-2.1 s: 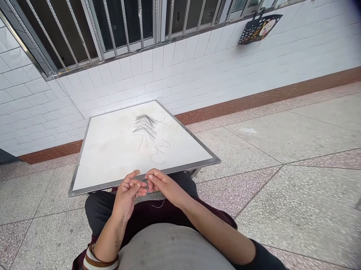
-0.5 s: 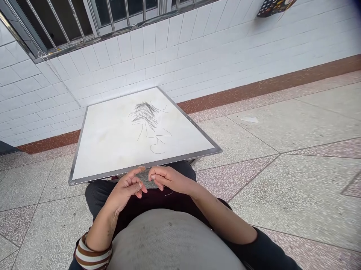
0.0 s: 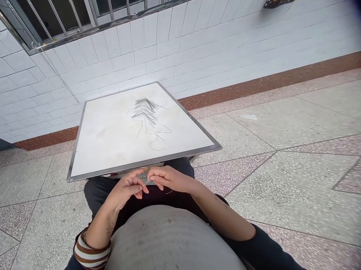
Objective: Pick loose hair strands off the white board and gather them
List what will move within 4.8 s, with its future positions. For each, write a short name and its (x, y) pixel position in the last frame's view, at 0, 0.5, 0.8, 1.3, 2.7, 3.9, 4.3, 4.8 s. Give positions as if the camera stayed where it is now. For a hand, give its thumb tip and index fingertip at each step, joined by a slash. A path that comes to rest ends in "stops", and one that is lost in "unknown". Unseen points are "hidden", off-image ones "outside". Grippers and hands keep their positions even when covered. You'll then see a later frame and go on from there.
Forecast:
thin bent strand: (147, 181) (149, 183) (147, 176) (145, 182) (143, 179) (145, 173) (141, 173) (140, 175)
left hand: (144, 187)/(147, 170) (143, 189)/(147, 174) (133, 180)/(132, 165) (143, 181)/(143, 166) (130, 179)/(130, 166) (141, 175)/(143, 160) (135, 172)/(137, 157) (134, 171)/(139, 159)
right hand: (151, 177)/(149, 183) (153, 177)/(152, 183) (155, 171)/(153, 176) (150, 179)/(148, 184) (146, 175)/(146, 180) (148, 172)/(147, 176) (146, 177)/(144, 176) (143, 179)/(141, 179)

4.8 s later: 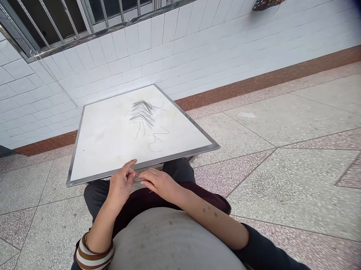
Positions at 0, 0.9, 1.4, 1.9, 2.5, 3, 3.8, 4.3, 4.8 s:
thin bent strand: (138, 178) (139, 175) (138, 176) (141, 176) (142, 179) (146, 181) (140, 174) (140, 174) (137, 166)
left hand: (132, 174)/(137, 161) (129, 170)/(132, 158) (132, 173)/(138, 161) (133, 174)/(137, 160) (133, 177)/(144, 169) (128, 177)/(140, 168) (135, 173)/(145, 162) (134, 175)/(146, 162) (126, 159)/(127, 152)
right hand: (141, 181)/(140, 182) (146, 177)/(140, 179) (143, 177)/(138, 180) (145, 174)/(144, 179) (147, 179)/(144, 183) (162, 185)/(158, 191) (146, 175)/(144, 181) (146, 175)/(143, 179) (148, 173)/(146, 178)

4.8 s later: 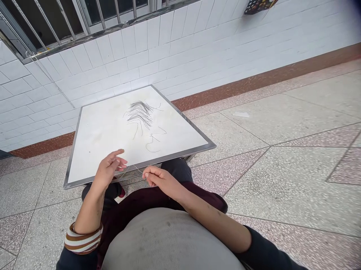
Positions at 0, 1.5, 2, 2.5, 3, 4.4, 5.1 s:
thin bent strand: (134, 167) (138, 178) (130, 171) (136, 179) (134, 181) (133, 179) (132, 175)
left hand: (124, 160)/(125, 153) (137, 172)/(131, 160) (113, 166)/(113, 158) (132, 174)/(132, 165) (134, 177)/(135, 166) (132, 175)/(132, 165) (120, 170)/(120, 161)
right hand: (146, 174)/(144, 179) (141, 177)/(140, 182) (142, 175)/(141, 181) (142, 180)/(139, 182) (144, 179)/(138, 180) (147, 179)/(137, 177) (149, 177)/(142, 178)

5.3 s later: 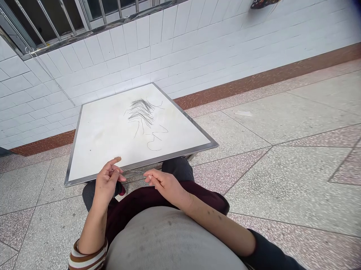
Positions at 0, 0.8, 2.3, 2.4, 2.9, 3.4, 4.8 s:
thin bent strand: (133, 172) (140, 174) (138, 176) (137, 176) (125, 175) (116, 170) (139, 182)
left hand: (119, 169)/(119, 159) (138, 172)/(137, 166) (136, 174)/(137, 172) (133, 173)/(133, 170) (126, 170)/(125, 168) (126, 169)/(125, 168) (139, 177)/(141, 180)
right hand: (150, 176)/(144, 177) (146, 176)/(143, 179) (144, 177)/(140, 181) (144, 178)/(140, 181) (145, 181)/(144, 187) (147, 184)/(146, 189) (137, 170)/(136, 168)

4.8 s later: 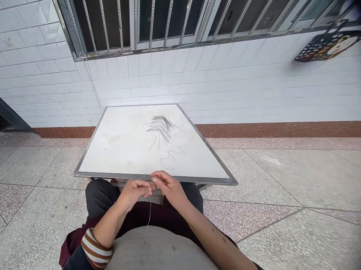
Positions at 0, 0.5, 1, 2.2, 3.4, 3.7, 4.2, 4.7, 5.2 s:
thin bent strand: (151, 192) (157, 173) (162, 142) (152, 140) stops
thin bent strand: (176, 152) (176, 152) (176, 152) (180, 148) (149, 167) (152, 170) (156, 177) (153, 179) (148, 181)
left hand: (154, 187)/(154, 190) (157, 193)/(158, 197) (164, 209)/(163, 214) (156, 196)/(156, 199) (141, 179)/(140, 173) (142, 181)/(138, 170) (151, 188)/(148, 174) (150, 187)/(148, 177) (145, 184)/(143, 173)
right hand: (152, 179)/(150, 178) (155, 163)/(156, 168) (167, 144)/(167, 147) (177, 156)/(177, 157) (154, 185)/(152, 187) (155, 176)/(153, 177) (158, 172)/(154, 177) (154, 177)/(151, 179) (149, 187)/(148, 190)

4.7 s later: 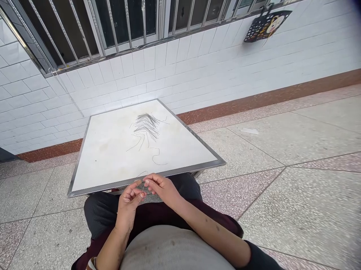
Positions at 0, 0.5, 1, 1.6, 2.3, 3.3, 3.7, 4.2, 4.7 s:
thin bent strand: (144, 184) (140, 187) (134, 183) (133, 185) (134, 185) (123, 188) (134, 186) (135, 187) (142, 188)
left hand: (144, 193)/(140, 182) (138, 191)/(134, 179) (136, 190)/(130, 176) (136, 188)/(129, 177) (136, 185)/(133, 178) (123, 182)/(124, 180) (127, 183)/(130, 180) (132, 184)/(135, 181) (133, 183)/(137, 177)
right hand: (145, 181)/(144, 183) (143, 193)/(143, 196) (144, 194)/(143, 197) (138, 194)/(132, 197) (139, 192)/(140, 198) (147, 202)/(147, 210) (141, 189)/(141, 188) (138, 192)/(139, 195) (142, 189)/(143, 191)

